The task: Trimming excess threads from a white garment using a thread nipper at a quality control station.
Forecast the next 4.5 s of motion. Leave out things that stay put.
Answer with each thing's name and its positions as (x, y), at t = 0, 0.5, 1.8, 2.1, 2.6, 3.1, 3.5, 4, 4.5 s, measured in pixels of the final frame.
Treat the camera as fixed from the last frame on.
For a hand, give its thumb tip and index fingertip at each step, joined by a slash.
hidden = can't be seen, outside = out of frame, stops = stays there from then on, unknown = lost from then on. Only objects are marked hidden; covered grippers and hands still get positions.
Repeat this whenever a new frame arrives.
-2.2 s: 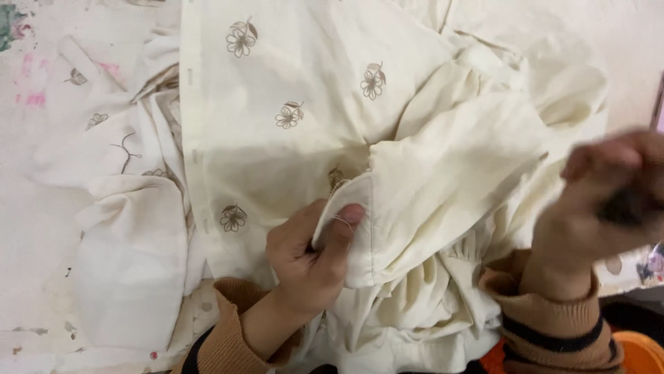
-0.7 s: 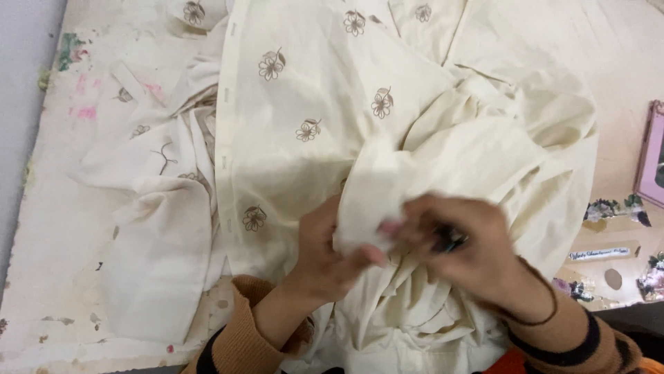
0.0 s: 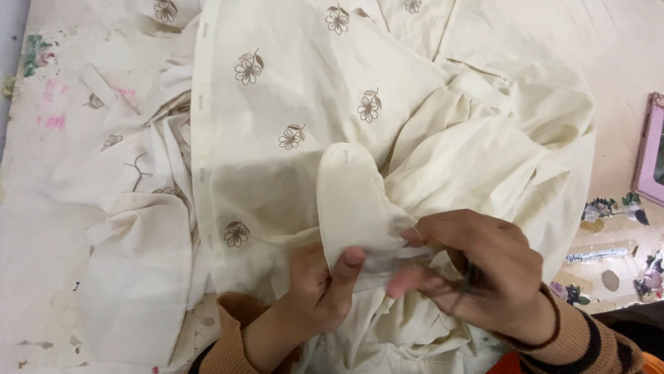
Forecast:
cream garment with embroidered flowers: (394, 185) (392, 188) (383, 183) (380, 182) (383, 184) (389, 185) (396, 191) (398, 187) (395, 184)
teal thread nipper: (472, 272) (449, 253) (496, 274) (591, 204) (454, 279) (583, 152) (485, 234) (481, 234) (477, 234)
left hand: (357, 253)/(337, 283) (375, 254)/(345, 282) (341, 238)/(322, 278) (337, 235)/(327, 252) (373, 262)/(360, 257) (300, 253)/(306, 231) (363, 242)/(247, 194) (381, 230)/(366, 205) (375, 233)/(353, 203)
right hand: (396, 286)/(413, 236) (440, 214)/(426, 216) (454, 260)/(442, 268) (584, 156)/(551, 178) (414, 259)/(395, 262) (544, 129)/(537, 133) (425, 226)/(430, 226) (454, 305)/(431, 291) (428, 266)/(421, 236)

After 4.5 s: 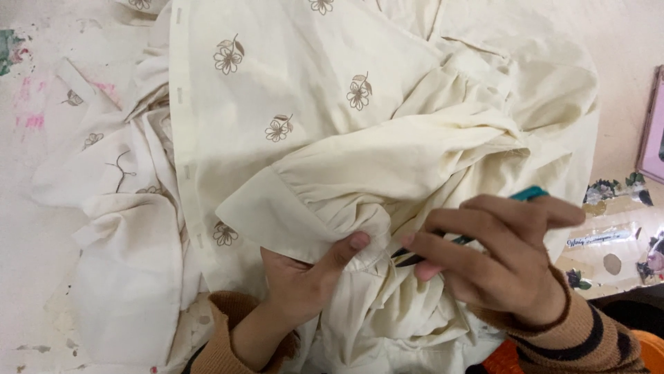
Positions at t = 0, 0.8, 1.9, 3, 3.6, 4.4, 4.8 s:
teal thread nipper: (472, 231) (458, 285) (470, 259) (483, 315) (463, 248) (470, 254) (496, 238)
left hand: (364, 232)/(340, 200) (367, 242)/(358, 252) (371, 243)/(360, 242) (357, 261)/(359, 253) (377, 252)/(355, 243) (369, 240)/(349, 240) (358, 231)/(351, 231)
right hand: (419, 266)/(412, 234) (395, 259)/(408, 241) (394, 272)/(412, 279) (429, 330)/(439, 315) (405, 260)/(425, 276) (400, 269)/(436, 294) (438, 251)/(447, 259)

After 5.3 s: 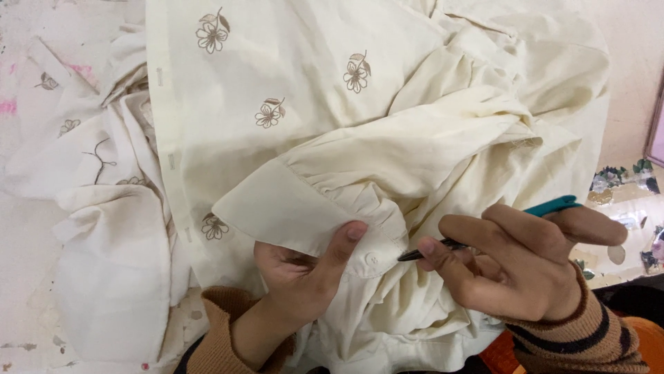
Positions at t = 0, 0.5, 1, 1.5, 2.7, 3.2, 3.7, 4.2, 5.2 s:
cream garment with embroidered flowers: (382, 170) (386, 171) (386, 173) (433, 221) (389, 159) (386, 151) (385, 155) (390, 161) (381, 156)
teal thread nipper: (488, 229) (490, 232) (491, 235) outside (470, 224) (480, 210) (478, 241) (449, 277) (486, 220)
left hand: (359, 227)/(352, 228) (362, 230)/(349, 219) (365, 231)/(353, 231) (387, 356)/outside (349, 239)/(331, 276) (364, 251)/(384, 238) (369, 257)/(387, 241) (379, 250)/(381, 247) (379, 269)/(368, 283)
right hand: (430, 233)/(457, 260) (437, 240)/(455, 261) (452, 327)/(485, 244) outside (436, 260)/(438, 199) (435, 210)/(433, 218) (470, 306)/(452, 245) (406, 249)/(406, 228) (494, 249)/(472, 184)

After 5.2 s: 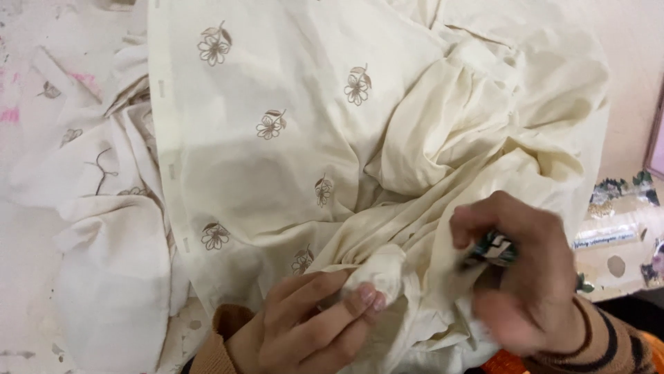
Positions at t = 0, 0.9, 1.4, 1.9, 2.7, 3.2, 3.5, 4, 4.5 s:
teal thread nipper: (490, 249) (465, 283) (537, 296) (500, 296) (468, 281) (485, 280) (448, 306) (472, 282) (452, 292)
left hand: (382, 295)/(371, 310) (364, 255)/(337, 262) (357, 247)/(327, 241) (363, 257)/(340, 237) (363, 318)/(370, 292) (347, 318)/(371, 281) (365, 269)/(369, 262) (366, 252)/(371, 268) (375, 248)/(347, 255)
right hand: (498, 278)/(476, 214) (422, 267)/(414, 259) (466, 301)/(484, 247) (457, 272)/(450, 299) (425, 295)/(429, 286) (461, 311)/(450, 280) (392, 288)/(403, 262) (428, 267)/(421, 228) (415, 252)/(400, 251)

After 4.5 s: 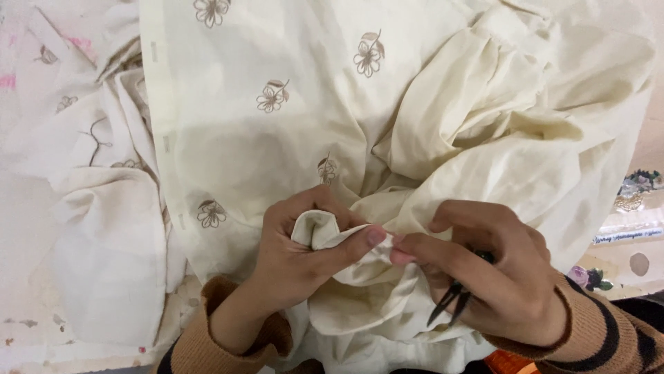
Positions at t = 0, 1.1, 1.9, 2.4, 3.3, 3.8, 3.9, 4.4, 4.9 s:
cream garment with embroidered flowers: (392, 162) (391, 159) (473, 308) (452, 210) (413, 149) (422, 154) (429, 155) stops
teal thread nipper: (462, 287) (484, 242) (649, 295) (513, 176) (566, 241) (521, 188) (520, 190) (571, 192) (527, 222)
left hand: (378, 235)/(346, 242) (382, 247)/(348, 259) (392, 263)/(342, 233) (406, 219)/(381, 223) (391, 219)/(375, 218) (373, 172)/(377, 161) (383, 203)/(364, 171) (417, 209)/(412, 204) (426, 229)/(398, 214)
right hand: (421, 241)/(405, 239) (434, 259)/(428, 255) (527, 268)/(558, 254) (420, 164)/(431, 138) (479, 219)/(483, 211) (469, 177)/(451, 179) (464, 174)/(459, 180) (484, 180)/(481, 186) (456, 213)/(438, 202)

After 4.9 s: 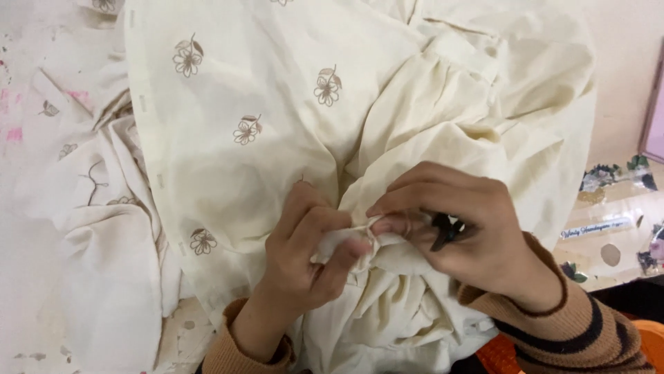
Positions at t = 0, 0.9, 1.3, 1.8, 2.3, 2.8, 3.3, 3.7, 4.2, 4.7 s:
cream garment with embroidered flowers: (365, 181) (368, 183) (365, 187) (360, 184) (358, 190) (367, 187) (361, 184) (361, 186) (358, 189) (358, 192)
teal thread nipper: (448, 229) (589, 197) (456, 258) (513, 262) (453, 254) (421, 261) (441, 250) (451, 238) (429, 281) (449, 272)
left hand: (361, 242)/(345, 230) (352, 261)/(352, 260) (353, 267)/(345, 288) (347, 275)/(343, 289) (341, 234)/(366, 243) (371, 238)/(360, 219) (373, 234)/(362, 230) (358, 216)/(364, 220) (359, 227)/(363, 232) (389, 259)/(377, 248)
right hand: (392, 225)/(375, 217) (558, 154)/(547, 207) (413, 241)/(392, 255) (441, 289)/(431, 239) (396, 222)/(380, 229) (375, 228)/(373, 208) (403, 211)/(389, 210) (393, 208)/(382, 203) (390, 243)/(373, 235) (404, 235)/(395, 223)

